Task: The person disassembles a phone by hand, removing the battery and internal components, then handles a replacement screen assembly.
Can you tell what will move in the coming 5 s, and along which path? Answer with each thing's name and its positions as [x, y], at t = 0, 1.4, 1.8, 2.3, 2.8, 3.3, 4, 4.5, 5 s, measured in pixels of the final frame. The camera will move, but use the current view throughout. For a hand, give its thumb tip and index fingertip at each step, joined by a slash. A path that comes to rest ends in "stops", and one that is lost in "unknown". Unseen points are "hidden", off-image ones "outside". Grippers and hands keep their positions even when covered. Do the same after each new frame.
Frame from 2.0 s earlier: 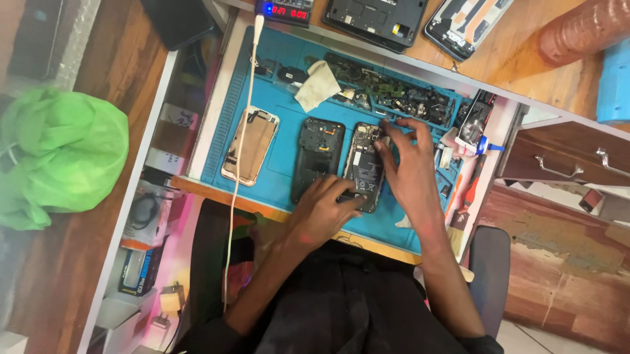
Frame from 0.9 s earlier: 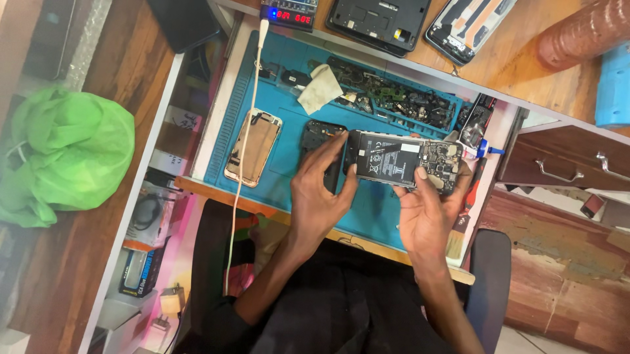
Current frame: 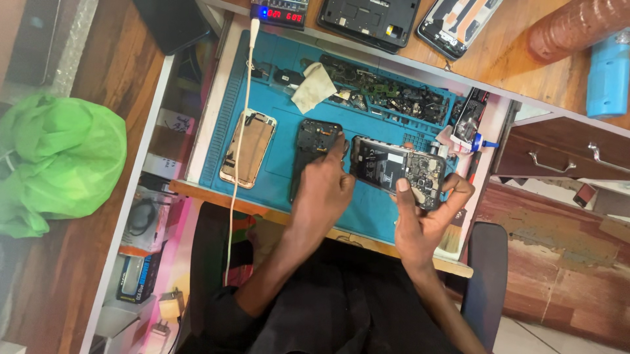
opened black smartphone: [398, 172] [390, 181] [389, 183] [388, 184] [389, 184] [394, 185] [392, 183] [393, 182] [395, 175]
left hand: [344, 173]/[338, 129] [374, 178]/[378, 153] [370, 169]/[374, 152] [369, 165]/[368, 157] [367, 188]/[361, 181] [365, 231]/[351, 220] [379, 197]/[365, 154] [376, 206]/[372, 183] [372, 198]/[353, 149]
right hand: [403, 182]/[440, 183] [395, 184]/[438, 134] [395, 186]/[436, 134] [396, 180]/[425, 138] [410, 171]/[420, 138] [417, 166]/[412, 144] [393, 173]/[421, 128] [390, 169]/[419, 125] [394, 161]/[427, 117]

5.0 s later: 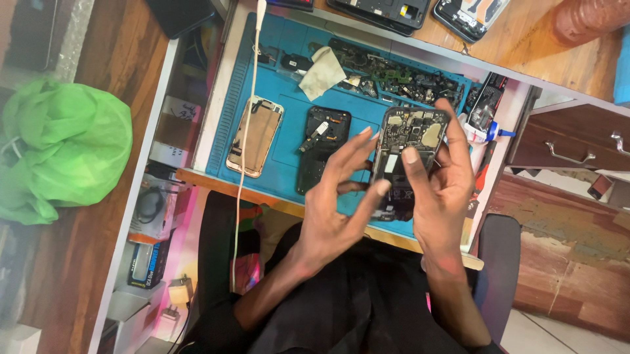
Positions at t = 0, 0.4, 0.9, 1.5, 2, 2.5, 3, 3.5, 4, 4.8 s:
opened black smartphone: [407, 164] [404, 155] [397, 178] [393, 184] [397, 142] [356, 138] [341, 174] [354, 198] [361, 199] [350, 199]
thin dark pry tool: hidden hidden hidden hidden hidden hidden hidden [469, 191] [437, 161] [411, 150]
left hand: [382, 188]/[363, 137] [384, 162]/[366, 121] [377, 148]/[375, 128] [374, 147]/[378, 125] [393, 174]/[359, 106] [332, 140]/[332, 78] [291, 131]/[336, 90] [300, 143]/[369, 109] [311, 174]/[386, 123] [294, 174]/[371, 132]
right hand: [406, 150]/[442, 103] [409, 164]/[446, 120] [424, 165]/[425, 138] [423, 157]/[418, 125] [399, 166]/[413, 140] [367, 211]/[370, 160] [448, 188]/[445, 167] [459, 196]/[461, 185] [444, 162]/[453, 143] [422, 152]/[430, 139]

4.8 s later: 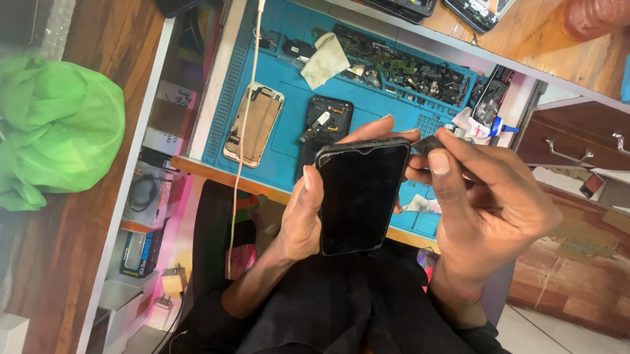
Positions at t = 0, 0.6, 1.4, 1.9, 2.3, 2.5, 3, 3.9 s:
opened black smartphone: [360, 196] [370, 203] [388, 219] [410, 150] [412, 155] [407, 153] [399, 154] [395, 158]
thin dark pry tool: [427, 146] [437, 161] [445, 195] [446, 156] [446, 166] [441, 166] [432, 166] [428, 169]
left hand: [305, 169]/[383, 125] [319, 181]/[410, 144] [345, 257]/[419, 192] [399, 140]/[413, 129] [436, 178]/[431, 150] [432, 176]/[428, 161] [427, 177]/[424, 159] [423, 180]/[419, 162]
right hand: [439, 149]/[448, 134] [451, 166]/[453, 147] [467, 188]/[468, 185] [456, 160]/[458, 155] [461, 166]/[461, 161] [456, 169]/[456, 164] [445, 172]/[449, 167] [436, 185]/[443, 179]

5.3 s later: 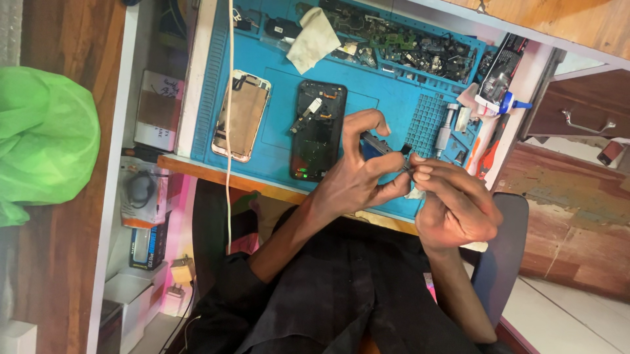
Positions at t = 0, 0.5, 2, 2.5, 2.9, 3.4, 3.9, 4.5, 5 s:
opened black smartphone: [380, 150] [383, 150] [383, 154] [381, 152] [383, 148] [379, 155] [377, 145] [392, 157] [398, 164]
thin dark pry tool: [411, 167] [416, 162] [403, 161] [400, 164] [398, 163] [398, 169] [452, 166] [417, 158] [414, 171]
left hand: [410, 177]/[401, 159] [418, 169]/[407, 155] [401, 152]/[392, 138] [400, 152]/[389, 135] [395, 142]/[387, 130] [392, 161]/[384, 134] [395, 152]/[382, 128] [404, 164]/[399, 137] [408, 180]/[407, 147]
right hand: [430, 167]/[424, 174] [425, 176]/[432, 172] [412, 175]/[408, 169] [409, 178]/[405, 168] [410, 175]/[404, 168] [408, 175]/[405, 165] [449, 175]/[462, 165] [416, 167]/[432, 152] [409, 179]/[429, 154]

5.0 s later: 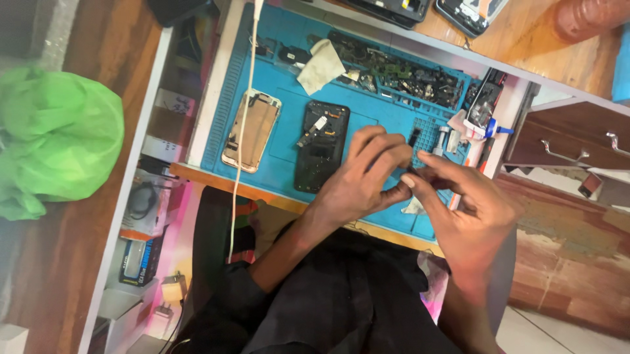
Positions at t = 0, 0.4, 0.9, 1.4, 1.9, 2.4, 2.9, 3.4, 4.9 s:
opened black smartphone: [400, 169] [392, 167] [391, 182] [385, 195] [414, 174] [436, 166] [441, 171] [439, 174] [392, 173]
thin dark pry tool: [415, 171] [425, 172] hidden hidden hidden hidden hidden hidden [423, 183]
left hand: [408, 185]/[408, 152] [413, 182]/[384, 126] [418, 194]/[420, 170] [410, 207]/[410, 181] [429, 193]/[428, 144] [446, 196]/[461, 126] [443, 198]/[460, 131] [441, 199]/[454, 152] [416, 199]/[401, 165]
right hand: [411, 179]/[428, 155] [437, 174]/[441, 160] [437, 184]/[427, 173] [434, 182]/[422, 179] [437, 182]/[431, 164] [459, 169]/[473, 148] [466, 177]/[463, 152] [467, 179]/[467, 155] [435, 199]/[447, 182]

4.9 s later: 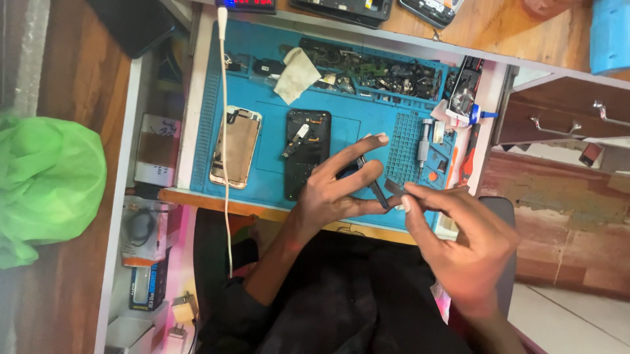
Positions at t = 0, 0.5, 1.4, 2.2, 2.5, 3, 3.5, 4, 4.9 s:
opened black smartphone: [368, 179] [375, 185] [380, 187] [383, 187] [386, 189] [396, 185] [384, 180] [381, 177] [375, 179]
thin dark pry tool: [396, 188] [391, 207] [403, 220] [404, 217] [410, 220] [421, 224] [416, 215] [423, 197] [407, 190]
left hand: [395, 202]/[375, 170] [399, 217]/[385, 179] [413, 207]/[386, 190] [416, 209]/[387, 192] [418, 213]/[393, 197] [421, 210]/[422, 202] [409, 197]/[387, 164] [407, 196]/[388, 165] [404, 194]/[378, 168]
right hand: [409, 203]/[419, 185] [395, 210]/[405, 206] [409, 231]/[418, 228] [409, 226]/[425, 217] [415, 229]/[425, 223] [422, 237]/[429, 236] [418, 227]/[419, 206] [431, 207]/[442, 187] [417, 203]/[428, 183]

